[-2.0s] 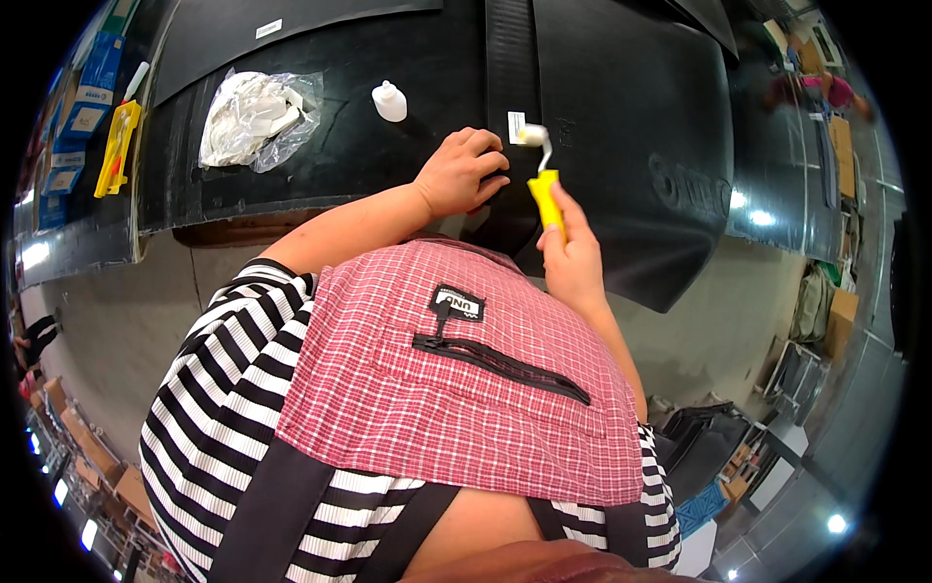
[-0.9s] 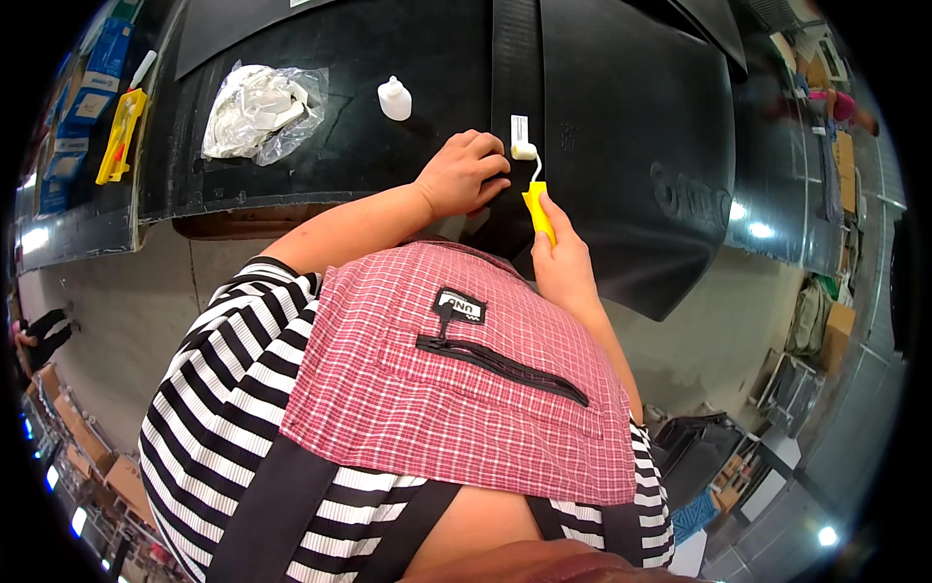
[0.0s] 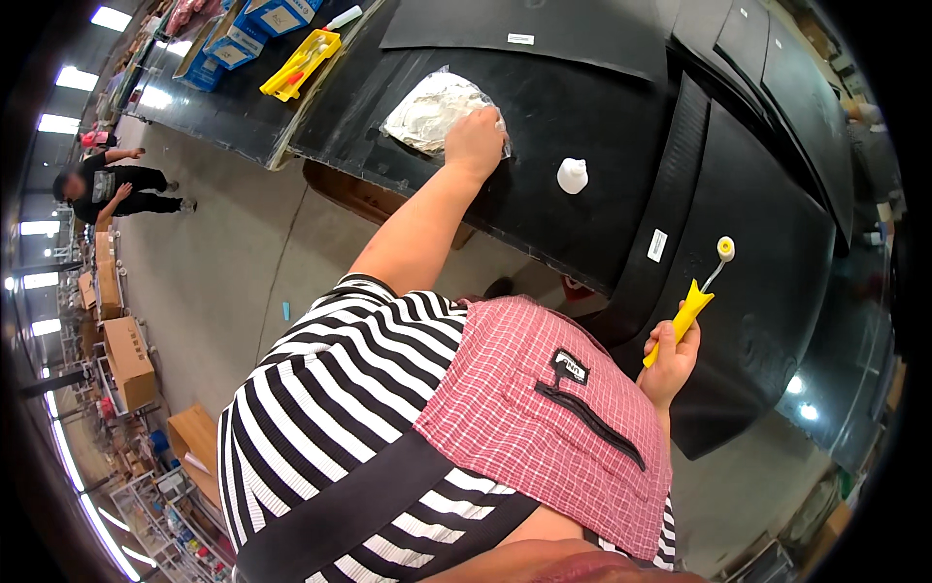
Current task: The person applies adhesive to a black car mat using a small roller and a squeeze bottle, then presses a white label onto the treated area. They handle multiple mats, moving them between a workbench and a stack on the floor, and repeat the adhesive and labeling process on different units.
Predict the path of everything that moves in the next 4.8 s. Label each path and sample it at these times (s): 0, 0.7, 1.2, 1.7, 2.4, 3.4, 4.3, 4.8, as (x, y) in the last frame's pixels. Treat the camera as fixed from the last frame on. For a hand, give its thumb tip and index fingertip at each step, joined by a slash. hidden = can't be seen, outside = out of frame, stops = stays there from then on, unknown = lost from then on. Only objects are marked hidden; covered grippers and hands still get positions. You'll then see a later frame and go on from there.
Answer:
small roller with yellow handle: (695, 300) (734, 311) (725, 318) (738, 310) (682, 225) (689, 215) (681, 310) (673, 296)
small white label: hidden (647, 320) (674, 364) (701, 315) (670, 260) stops
left hand: (501, 132)/(494, 123) (646, 315)/(657, 291) (688, 349)/(695, 323) (686, 323)/(681, 314) (646, 300)/(652, 292) (660, 285)/(664, 264) (635, 317)/(655, 304) (630, 317)/(651, 307)
right hand: (669, 321)/(679, 304) (680, 321)/(692, 317) (677, 337)/(685, 319) (694, 319)/(701, 304) (675, 255)/(678, 251) (676, 247)/(684, 243) (667, 346)/(694, 313) (657, 334)/(676, 303)

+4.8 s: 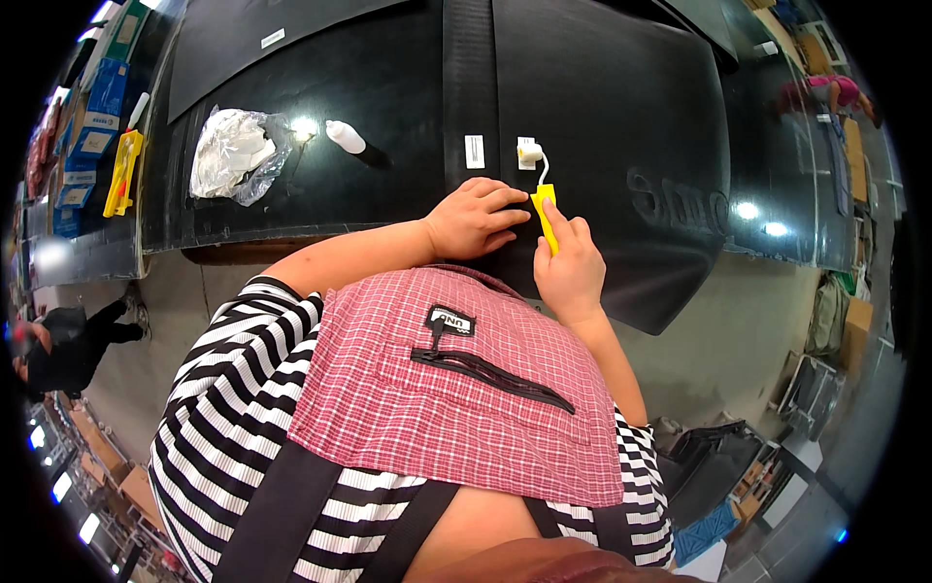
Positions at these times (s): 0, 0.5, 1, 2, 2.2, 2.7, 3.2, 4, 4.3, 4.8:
small roller with yellow handle: (543, 195) (545, 168) (539, 199) (539, 174) (553, 185) (566, 180) (554, 181) (567, 185) (555, 178) (551, 180)
right hand: (545, 242)/(550, 201) (547, 213)/(552, 172) (539, 247)/(544, 204) (544, 216)/(547, 176) (555, 229)/(558, 188) (565, 224)/(572, 182) (555, 227)/(557, 186) (569, 229)/(571, 188) (556, 225)/(557, 187) (551, 224)/(551, 187)

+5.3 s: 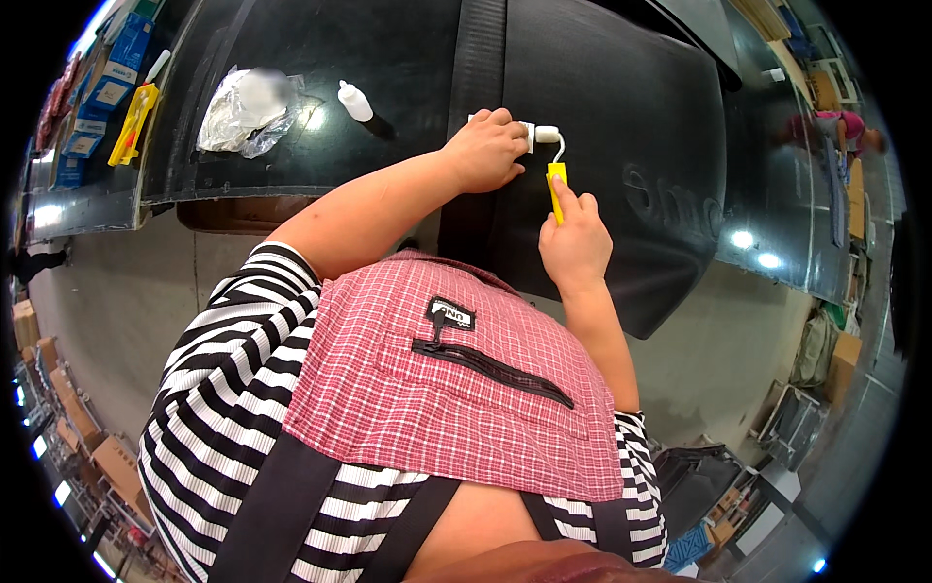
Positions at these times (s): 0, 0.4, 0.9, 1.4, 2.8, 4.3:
small roller with yellow handle: (556, 173) (557, 169) (643, 178) (669, 216) (607, 189) (543, 172)
left hand: (516, 169)/(522, 150) (516, 169)/(522, 151) (513, 174)/(527, 159) (506, 159)/(515, 151) (508, 168)/(522, 151) (513, 212)/(525, 182)
right hand: (553, 217)/(559, 179) (553, 213)/(556, 175) (612, 200)/(630, 191) (636, 227)/(642, 224) (574, 217)/(580, 209) (552, 215)/(551, 181)

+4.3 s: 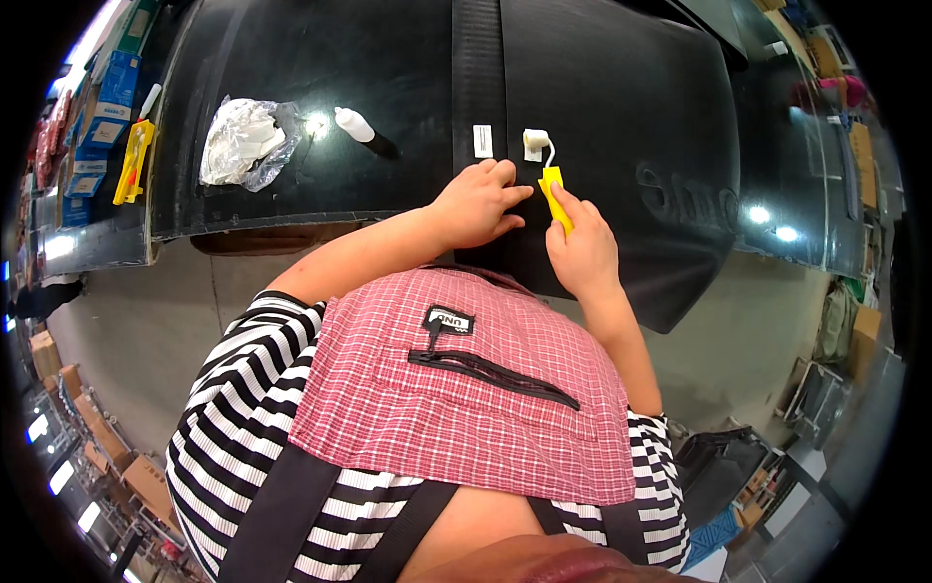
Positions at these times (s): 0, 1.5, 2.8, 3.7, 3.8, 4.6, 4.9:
small roller with yellow handle: (550, 179) (565, 170) (368, 155) (364, 166) stops
small white label: (532, 146) (532, 146) (532, 146) (542, 146) (544, 147) (560, 162) (622, 178)
bunch of black car mats with ribbed strip: (597, 157) (597, 157) (597, 157) (619, 159) (619, 159) (629, 194) (675, 235)
left hand: (524, 221)/(534, 189) (529, 233)/(549, 207) (388, 206)/(385, 181) (491, 160)/(464, 149) (493, 159)/(471, 151) (520, 202)/(506, 154) (552, 232)/(538, 159)
right hand: (563, 223)/(560, 187) (576, 206)/(574, 174) (393, 202)/(391, 160) (723, 249)/(738, 246) (723, 248)/(737, 244) (760, 250)/(752, 239) (808, 309)/(803, 288)

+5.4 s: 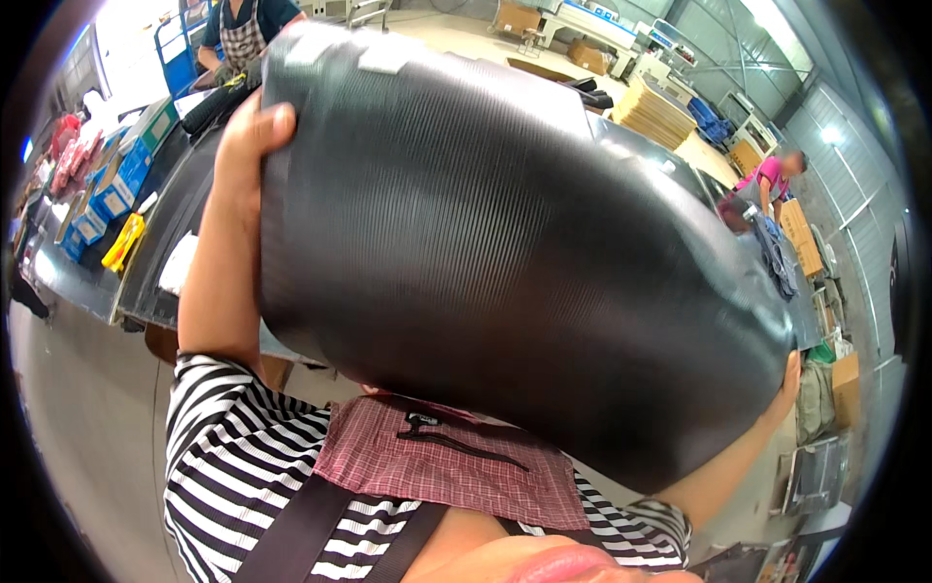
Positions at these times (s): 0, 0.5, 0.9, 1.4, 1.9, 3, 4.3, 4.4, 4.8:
bunch of black car mats with ribbed strip: (524, 248) (558, 102) (538, 147) stops
left hand: (288, 112)/(315, 78) outside (441, 169)/(429, 152) (487, 308)/(482, 286) (511, 416)/(526, 404) outside outside outside outside
right hand: (793, 356)/(786, 340) (731, 142)/(726, 137) (604, 184)/(606, 172) (563, 267)/(557, 253) (529, 471)/(534, 460) outside outside outside outside

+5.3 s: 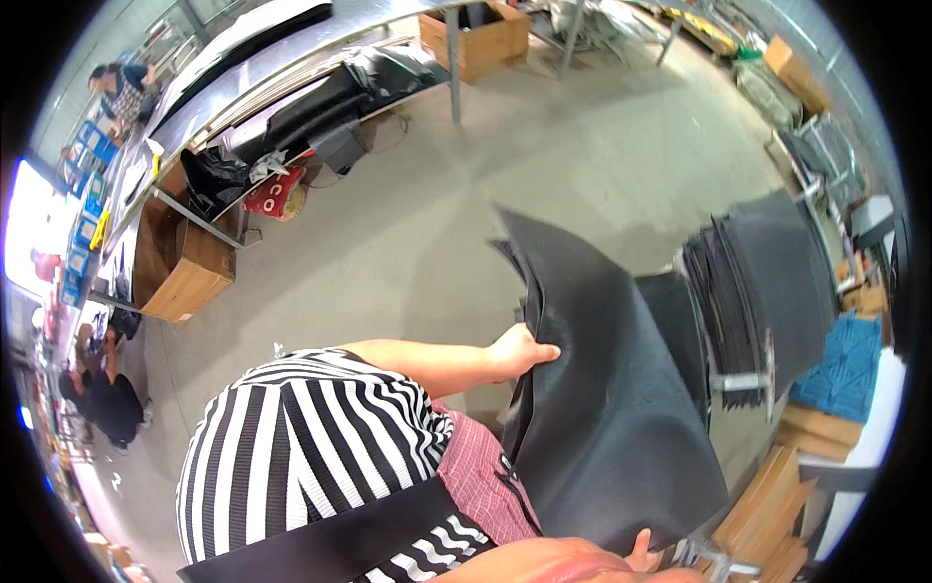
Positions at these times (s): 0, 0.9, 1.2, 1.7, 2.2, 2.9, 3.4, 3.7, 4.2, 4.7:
bunch of black embossed car mats: (612, 401) outside outside (246, 83) (261, 89) (261, 92) (289, 48) (243, 76) (256, 96) (242, 84)
left hand: (560, 350)/(554, 351) outside outside (199, 92)/(194, 93) (204, 124)/(197, 130) (199, 119)/(202, 127) (204, 2)/(208, 3) (191, 104)/(185, 107) (192, 133)/(202, 141) (204, 126)/(205, 127)
right hand: (654, 526)/(660, 519) (475, 28)/(512, 29) outside (262, 135)/(262, 139) (346, 72)/(352, 80) (328, 52)/(349, 41) (387, 6)/(389, 7) (319, 28)/(319, 25) (230, 112)/(223, 112) (201, 120)/(202, 123)

